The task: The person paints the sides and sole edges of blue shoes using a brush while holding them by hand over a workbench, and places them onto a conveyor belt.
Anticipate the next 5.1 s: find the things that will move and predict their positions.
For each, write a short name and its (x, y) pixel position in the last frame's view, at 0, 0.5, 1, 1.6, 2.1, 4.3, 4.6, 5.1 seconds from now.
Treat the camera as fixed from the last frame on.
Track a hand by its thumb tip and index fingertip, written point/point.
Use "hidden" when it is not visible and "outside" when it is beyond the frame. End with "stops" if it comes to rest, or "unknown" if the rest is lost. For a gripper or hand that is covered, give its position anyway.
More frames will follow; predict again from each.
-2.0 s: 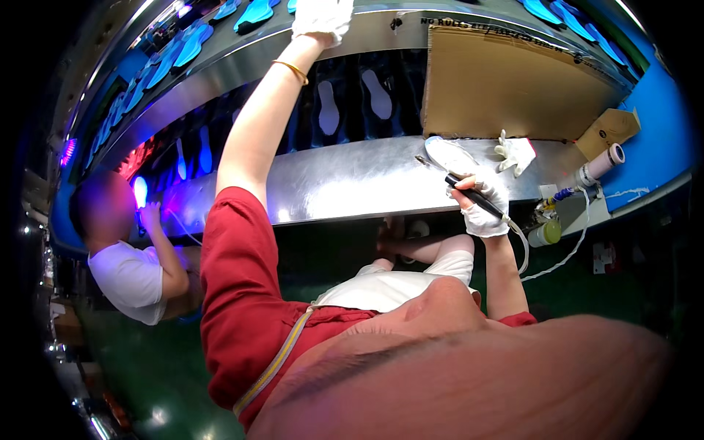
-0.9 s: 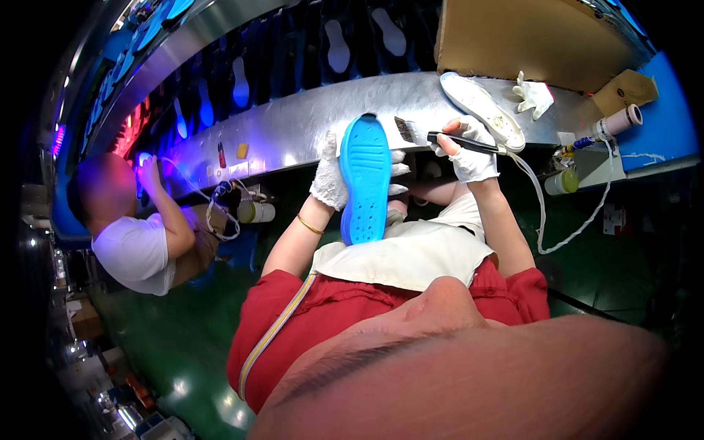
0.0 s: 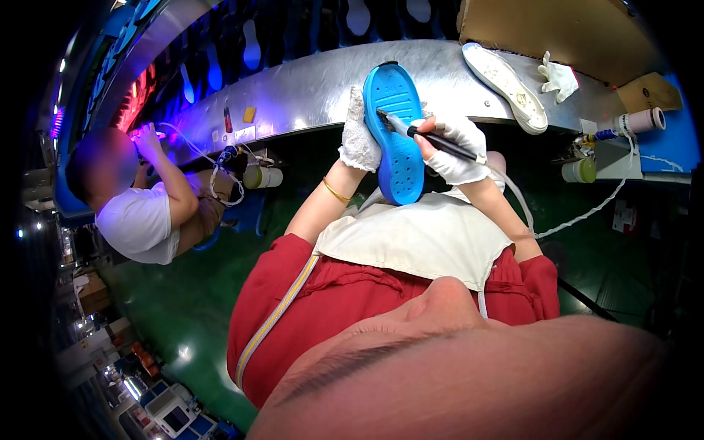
black-handled brush with hose: (429, 139) (443, 146) (426, 132) (438, 118) (438, 98) (436, 138) (459, 111) (433, 128)
blue shoe sole: (396, 134) (402, 119) (355, 63) (396, 57) (404, 58) (392, 84) (407, 70) (391, 52)
left hand: (349, 86)/(399, 85) (369, 106)/(412, 106) (309, 79)/(390, 45) (358, 67)/(413, 46) (400, 34)/(411, 48) (348, 50)/(397, 47) (341, 65)/(408, 53) (337, 67)/(395, 50)
right hand: (415, 144)/(419, 132) (436, 146)/(438, 142) (422, 128)/(421, 120) (433, 127)/(434, 121) (431, 111)/(429, 107) (428, 141)/(431, 132) (448, 113)/(448, 107) (421, 133)/(423, 125)

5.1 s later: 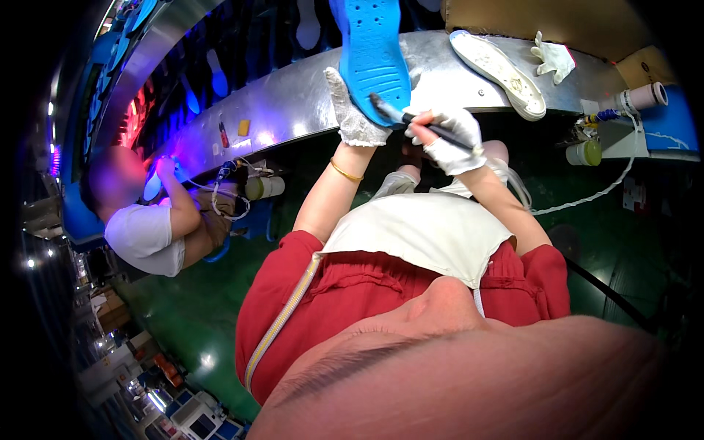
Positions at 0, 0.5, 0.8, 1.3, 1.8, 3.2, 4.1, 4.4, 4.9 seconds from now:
black-handled brush with hose: (425, 125) (433, 116) (436, 121) (429, 113) (457, 97) (461, 26) (467, 75) (456, 103) (419, 99)
blue shoe sole: (373, 53) (381, 52) (382, 47) (426, 75) (418, 62) (402, 82) (389, 73) (358, 50) (378, 49)
left hand: (320, 75)/(378, 50) (323, 57)/(376, 41) (325, 46)/(379, 38) (396, 44)/(415, 65) (375, 37)/(413, 51) (360, 82)/(412, 72) (349, 77)/(397, 66) (312, 55)/(371, 37) (336, 53)/(391, 43)
right hand: (413, 132)/(414, 124) (424, 123)/(423, 117) (428, 127)/(428, 119) (424, 122)/(420, 118) (449, 105)/(446, 96) (444, 30)/(446, 19) (460, 86)/(459, 77) (451, 118)/(447, 109) (434, 99)/(429, 89)

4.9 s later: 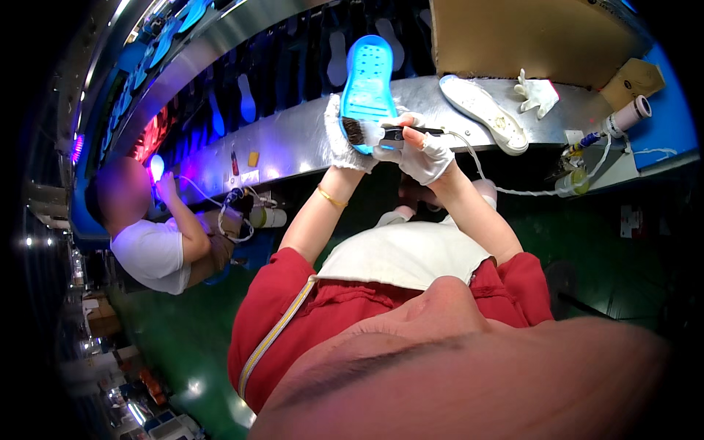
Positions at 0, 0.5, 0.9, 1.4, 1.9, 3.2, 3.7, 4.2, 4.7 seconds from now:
black-handled brush with hose: (398, 133) (473, 115) (455, 124) (455, 142) (420, 145) (414, 184) (398, 168) (404, 160) (412, 152)
blue shoe sole: (368, 92) outside hidden hidden hidden hidden hidden hidden hidden
blue shoe sole: hidden hidden hidden (270, 51) (371, 182) (382, 169) (339, 121) (333, 109) (384, 106)
left hand: (335, 95)/(380, 87) outside outside (156, 68)/(177, 57) (328, 138)/(385, 135) (349, 155)/(396, 156) (298, 132)/(354, 97) (288, 128)/(354, 86) (352, 97)/(393, 92)
right hand: (410, 133)/(406, 124) (492, 126)/(489, 115) (446, 132)/(453, 123) (445, 141)/(450, 136) (407, 150)/(412, 143) (408, 184)/(410, 179) (389, 174)/(390, 164) (399, 157)/(403, 157) (408, 163)/(406, 152)

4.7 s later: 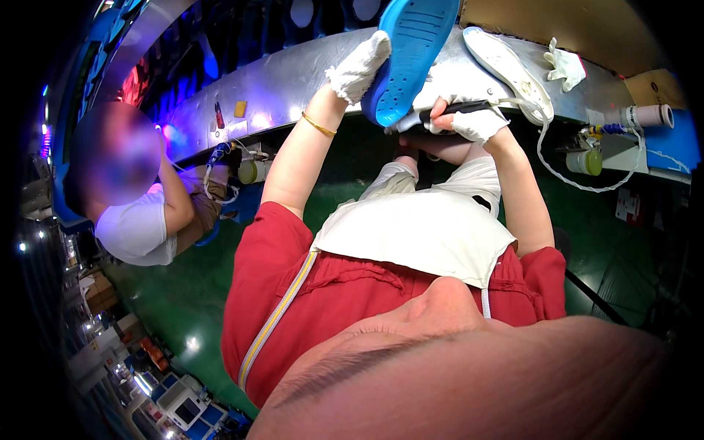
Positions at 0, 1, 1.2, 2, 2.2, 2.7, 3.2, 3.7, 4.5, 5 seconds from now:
black-handled brush with hose: (439, 113) (457, 82) (453, 89) (481, 121) (486, 122) (478, 101) (448, 111) (445, 117) (432, 130) (449, 112)
blue shoe sole: (409, 55) (359, 28) (358, 78) (439, 84) (447, 68) (421, 65) (398, 44) (400, 44) (408, 39) (450, 52)
left hand: (374, 42)/(417, 39) (286, 26)/(356, 6) (322, 40)/(374, 44) (410, 45)/(443, 50) (422, 32)/(455, 39) (374, 34)/(423, 37) (345, 57)/(398, 39) (344, 44)/(397, 32) (354, 21)/(417, 26) (413, 21)/(440, 44)
right hand: (433, 126)/(431, 112) (451, 91)/(456, 83) (447, 95)/(454, 85) (471, 123)/(476, 109) (479, 120)/(484, 108) (468, 101)/(468, 96) (436, 111)/(439, 103) (435, 122)/(433, 114) (433, 146)/(431, 140) (448, 125)/(440, 119)

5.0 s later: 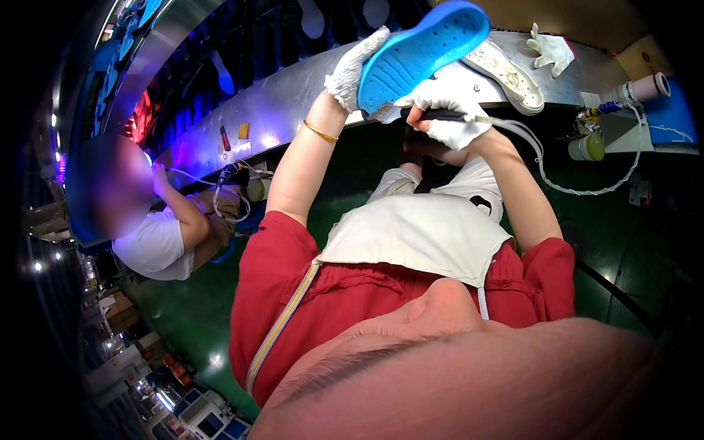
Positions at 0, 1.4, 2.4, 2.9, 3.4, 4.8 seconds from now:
black-handled brush with hose: (427, 114) (397, 121) (453, 40) (433, 76) (494, 72) (409, 114)
blue shoe sole: (420, 55) (384, 69) (388, 78) (374, 52) hidden hidden
left hand: (379, 31)/(411, 49) (346, 78)/(382, 67) (346, 82)/(396, 72) (327, 55)/(376, 45) unknown
right hand: (428, 127)/(418, 122) (387, 119)/(386, 113) (444, 56)/(443, 45) (433, 91)/(419, 82) (476, 80)/(490, 74) (399, 116)/(402, 106)

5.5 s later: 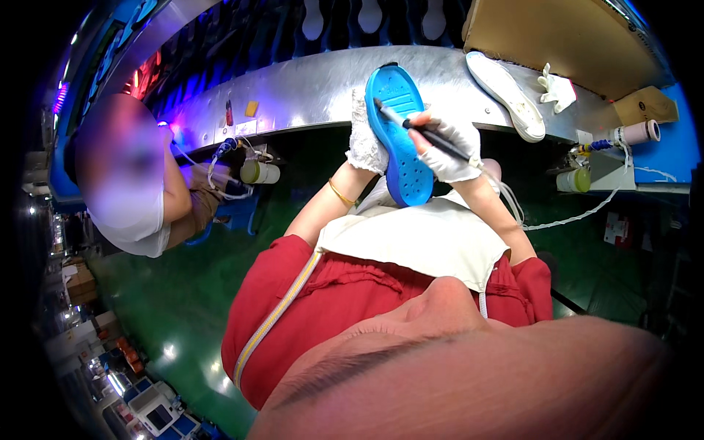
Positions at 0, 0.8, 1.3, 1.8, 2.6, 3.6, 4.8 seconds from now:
black-handled brush with hose: (420, 130) (433, 146) (439, 106) (442, 105) (436, 106) (459, 89) (443, 129)
blue shoe sole: (399, 135) (391, 108) (353, 69) (369, 55) (407, 58) (360, 54) (397, 90)
left hand: (349, 92)/(399, 90) (346, 100)/(415, 98) (308, 106)/(379, 68) (325, 78)/(379, 51) (384, 34)/(415, 47) (320, 29)/(372, 26) (362, 64)/(403, 60)
right hand: (415, 136)/(419, 122) (427, 149)/(431, 144) (439, 102)/(440, 98) (439, 108)/(437, 101) (428, 123)/(428, 118) (450, 97)/(453, 88) (430, 131)/(430, 118)

